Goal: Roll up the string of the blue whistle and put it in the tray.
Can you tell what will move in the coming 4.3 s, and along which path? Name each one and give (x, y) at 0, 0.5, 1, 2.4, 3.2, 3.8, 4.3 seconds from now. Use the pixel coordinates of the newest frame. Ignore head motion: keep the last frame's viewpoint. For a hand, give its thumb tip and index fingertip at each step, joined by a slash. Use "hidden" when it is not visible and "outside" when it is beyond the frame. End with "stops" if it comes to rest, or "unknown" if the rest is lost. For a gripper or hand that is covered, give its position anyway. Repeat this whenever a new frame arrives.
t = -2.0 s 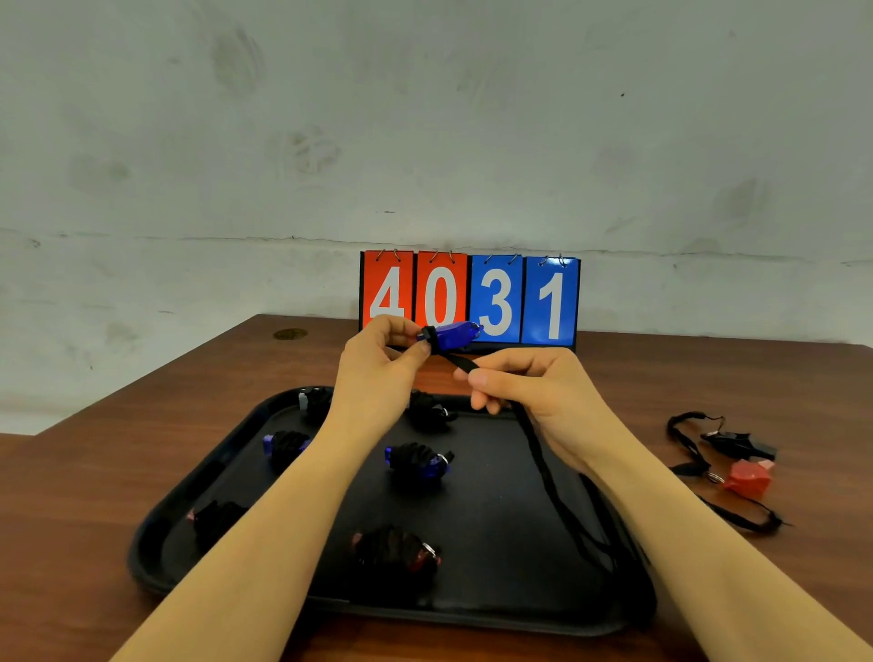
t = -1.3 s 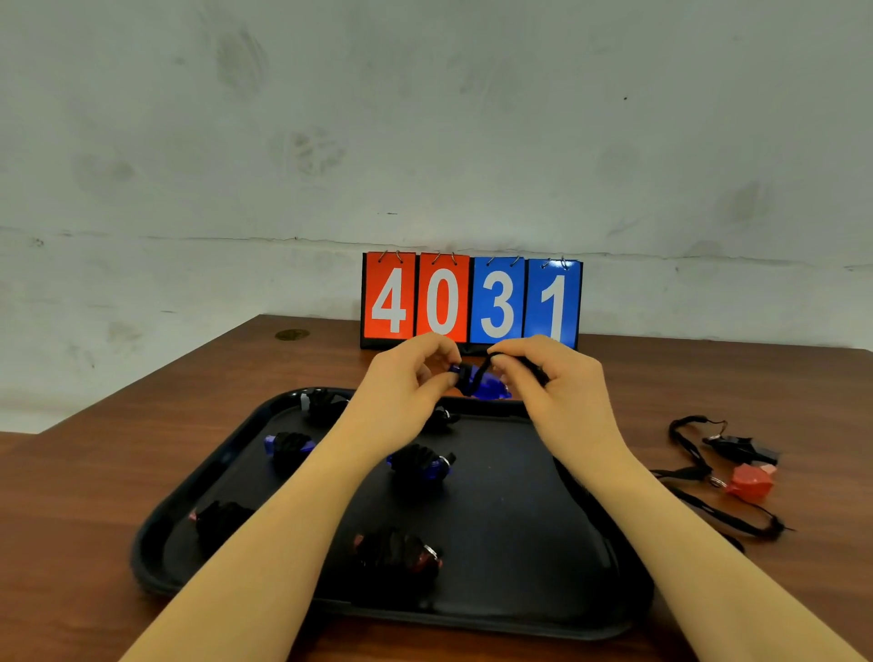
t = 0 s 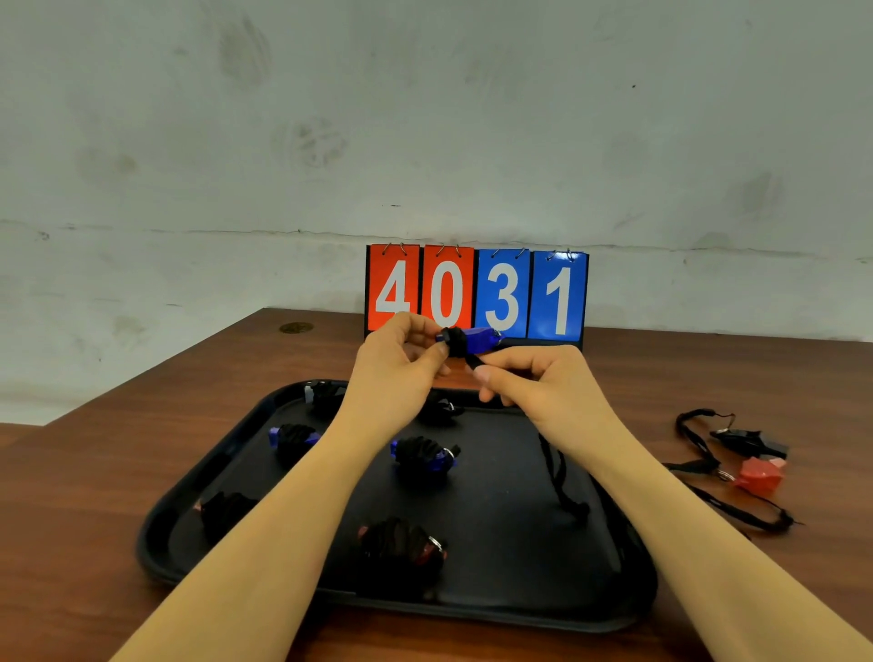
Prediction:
blue whistle with black string: (471, 341) (463, 350) (489, 369) (452, 352) (487, 373) (491, 357) (475, 338)
left hand: (445, 342)/(447, 326) (437, 345)/(445, 329) (463, 361)/(475, 348) (424, 344)/(428, 331) (457, 364)/(468, 352) (461, 358)/(470, 342) (452, 345)/(454, 328)
right hand: (473, 365)/(465, 372) (490, 356)/(479, 350) (502, 349)/(492, 340) (474, 376)/(460, 369) (499, 353)/(491, 345) (507, 351)/(503, 345) (497, 345)/(489, 343)

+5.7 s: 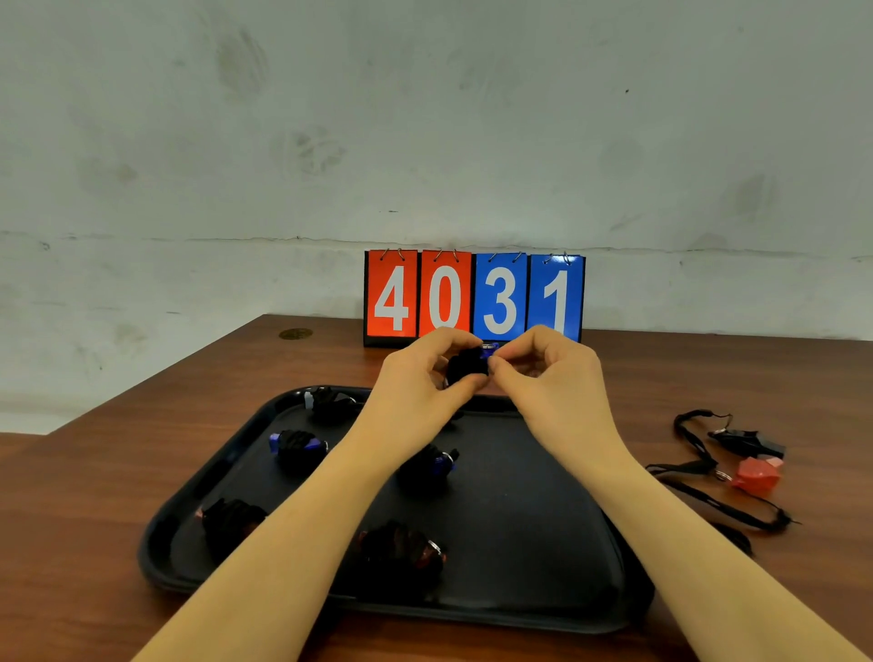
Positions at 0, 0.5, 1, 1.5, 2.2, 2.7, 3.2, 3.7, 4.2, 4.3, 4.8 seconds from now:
blue whistle with black string: (469, 363) (464, 362) (460, 374) (455, 366) (457, 376) (462, 381) (462, 378) (459, 387) (457, 380) (460, 384) (451, 385)
left hand: (485, 374)/(485, 336) (478, 369)/(477, 332) (483, 385)/(483, 356) (472, 353)/(471, 342) (477, 370)/(479, 370) (472, 357)/(477, 356) (468, 357)/(474, 357) (471, 368)/(474, 370) (479, 373)/(482, 369) (474, 363)/(476, 371) (462, 360)/(460, 357)
right hand: (489, 356)/(492, 356) (486, 360)/(485, 344) (493, 365)/(481, 358) (484, 362)/(474, 354) (476, 385)/(481, 375) (479, 374)/(480, 372) (474, 370)/(474, 356) (477, 391)/(475, 383) (479, 377)/(483, 376) (475, 378)/(480, 378) (468, 372)/(470, 370)

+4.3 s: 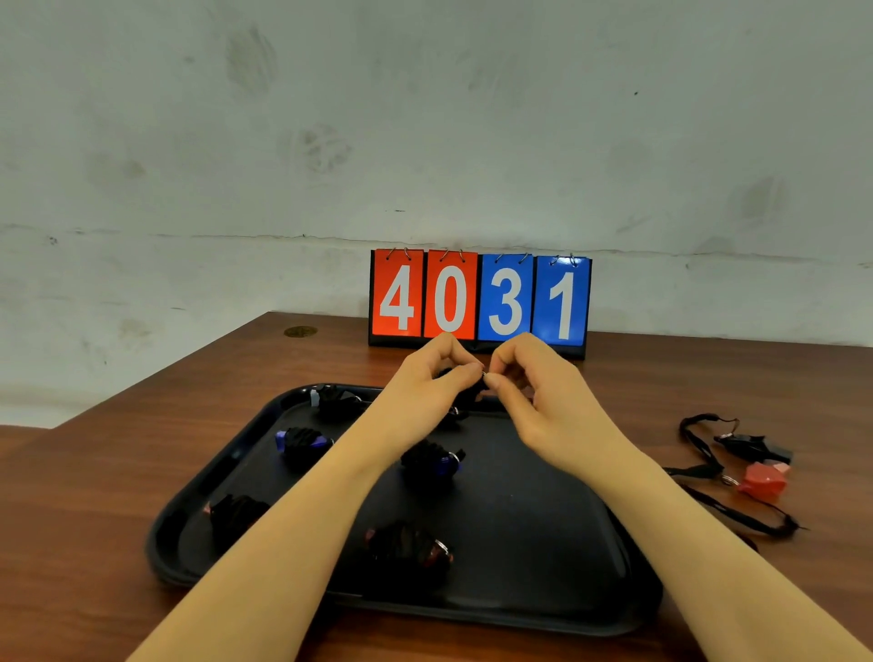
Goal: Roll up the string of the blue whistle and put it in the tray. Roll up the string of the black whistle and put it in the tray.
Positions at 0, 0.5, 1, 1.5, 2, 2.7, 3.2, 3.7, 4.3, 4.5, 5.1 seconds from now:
blue whistle with black string: (468, 385) (459, 385) (460, 385) (464, 379) (464, 371) (480, 376) (537, 400) (535, 411) (527, 416) stops
left hand: (482, 363)/(484, 371) (470, 361)/(468, 357) (471, 363)/(459, 351) (482, 365)/(470, 346) (483, 365)/(472, 339) (494, 378)/(491, 343) (536, 409)/(540, 379) (525, 411)/(525, 389) (548, 408)/(538, 382) (602, 431)/(595, 420) (672, 462)/(637, 460)
right hand: (483, 378)/(488, 379) (476, 373)/(478, 371) (479, 374)/(473, 364) (485, 377)/(486, 377) (488, 366)/(497, 362) (506, 365)/(507, 376) (552, 395)/(556, 403) (545, 414)/(551, 418) (593, 406)/(581, 417) (661, 440)/(624, 442) (686, 457)/(672, 451)

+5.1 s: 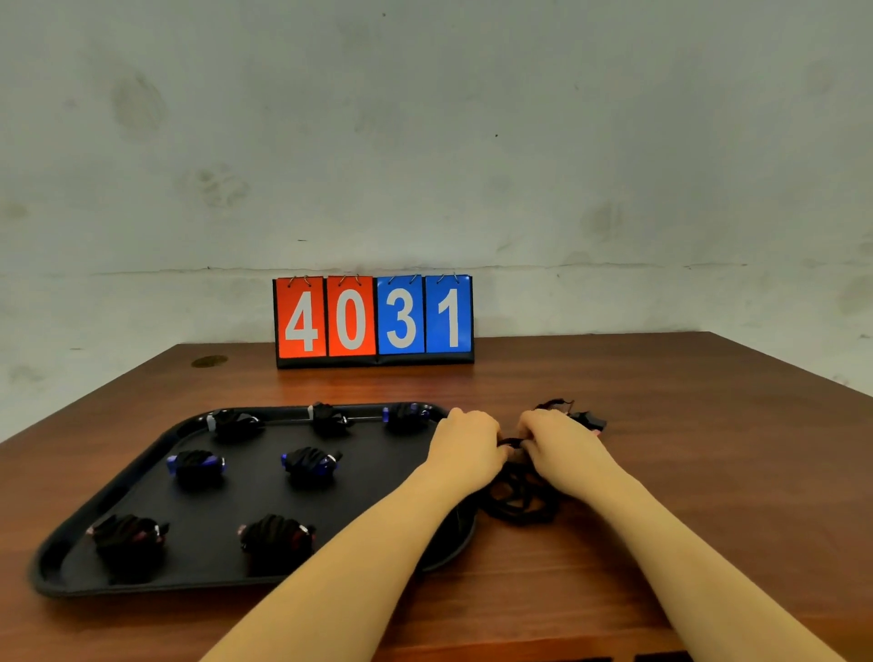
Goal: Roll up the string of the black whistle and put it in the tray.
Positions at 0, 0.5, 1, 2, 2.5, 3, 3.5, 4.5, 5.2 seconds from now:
black whistle with black string: (588, 422) (595, 423) (556, 434) (474, 458) (395, 427) (388, 417) (396, 373) (350, 362) (342, 367)
left hand: (513, 440)/(493, 442) (485, 391)/(484, 410) (451, 425)/(445, 455) (459, 397)/(471, 401) (396, 328)/(394, 322) (360, 330)/(361, 316) (385, 376)/(376, 358) (324, 372)/(332, 346) (311, 369)/(318, 356)
right hand: (525, 434)/(518, 431) (502, 414)/(494, 409) (478, 364)/(459, 362) (549, 378)/(517, 363) (401, 390)/(398, 361) (355, 373)/(361, 387) (386, 344)/(381, 355) (409, 349)/(396, 344) (412, 344)/(410, 343)

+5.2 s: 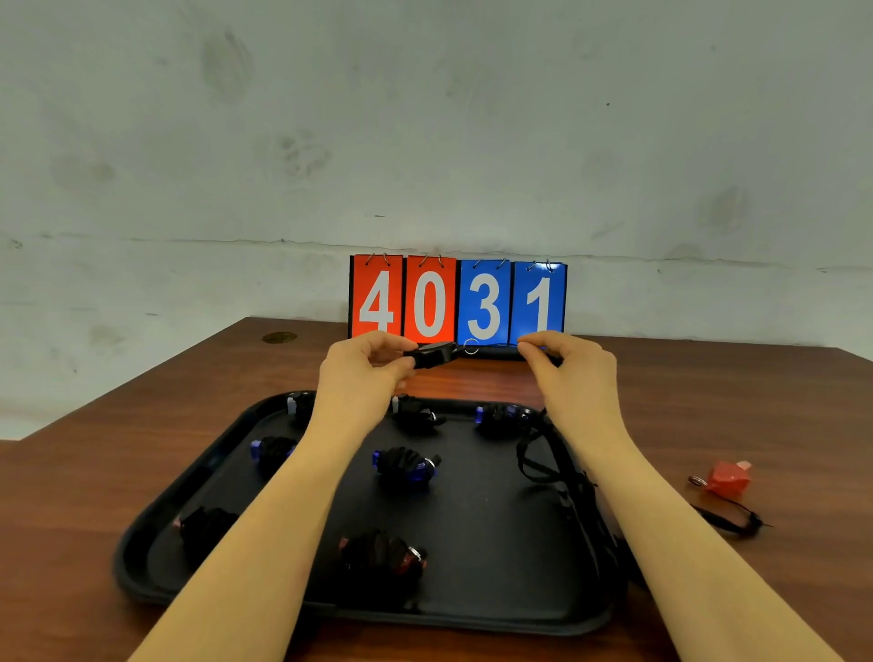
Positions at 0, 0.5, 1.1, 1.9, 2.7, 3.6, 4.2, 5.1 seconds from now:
black whistle with black string: (432, 356) (465, 330) (454, 376) (492, 409) (458, 334) (480, 377) (492, 356) (445, 354)
left hand: (409, 357)/(417, 343) (442, 361)/(450, 344) (446, 374)/(455, 360) (466, 393)/(479, 377) (431, 347)/(429, 334) (451, 366)/(462, 357) (460, 358)/(465, 346) (421, 346)/(426, 339)
right hand: (526, 338)/(520, 336) (487, 355)/(486, 360) (462, 365)/(459, 364) (485, 357)/(483, 345) (449, 373)/(440, 381) (490, 344)/(479, 339) (487, 357)/(482, 357) (455, 365)/(450, 368)

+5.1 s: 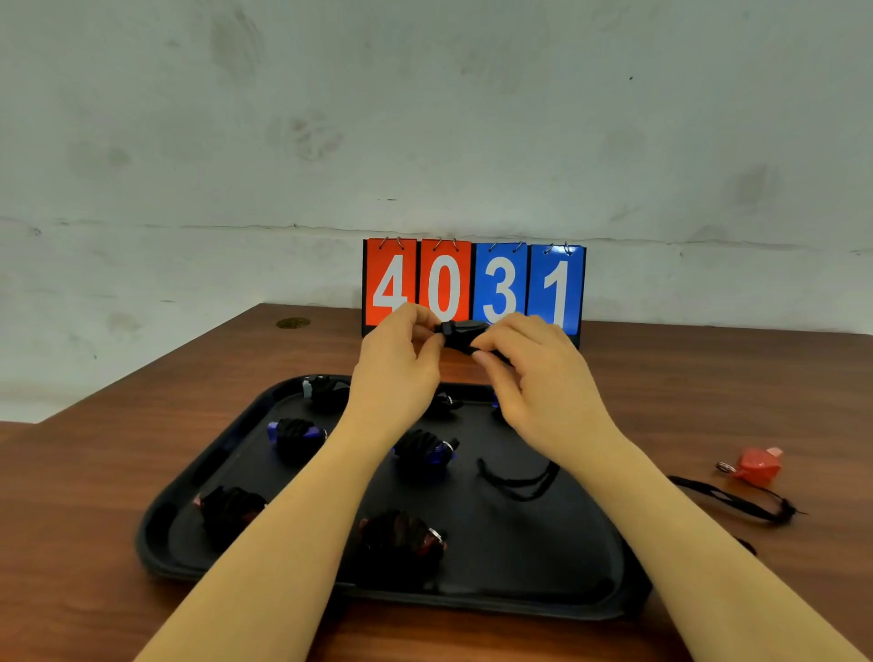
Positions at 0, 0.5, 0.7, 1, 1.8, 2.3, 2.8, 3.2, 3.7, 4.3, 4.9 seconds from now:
black whistle with black string: (465, 334) (492, 352) (503, 355) (512, 354) (469, 329) (473, 341) (499, 363) (514, 357) (468, 324) (461, 342) (495, 358)
left hand: (439, 327)/(445, 320) (465, 341)/(479, 331) (470, 347)/(484, 337) (478, 348)/(494, 339) (442, 325)/(444, 315) (453, 333)/(463, 322) (473, 354)/(483, 343) (480, 355)/(493, 343) (443, 326)/(445, 318) (436, 333)/(443, 322) (467, 349)/(478, 342)
right hand: (476, 346)/(470, 349) (506, 327)/(497, 323) (516, 323)/(509, 316) (515, 323)/(513, 319) (470, 360)/(460, 359) (498, 339)/(489, 332) (508, 338)/(499, 333) (513, 338)/(510, 339) (482, 358)/(470, 361) (487, 350)/(481, 344) (512, 336)/(505, 325)

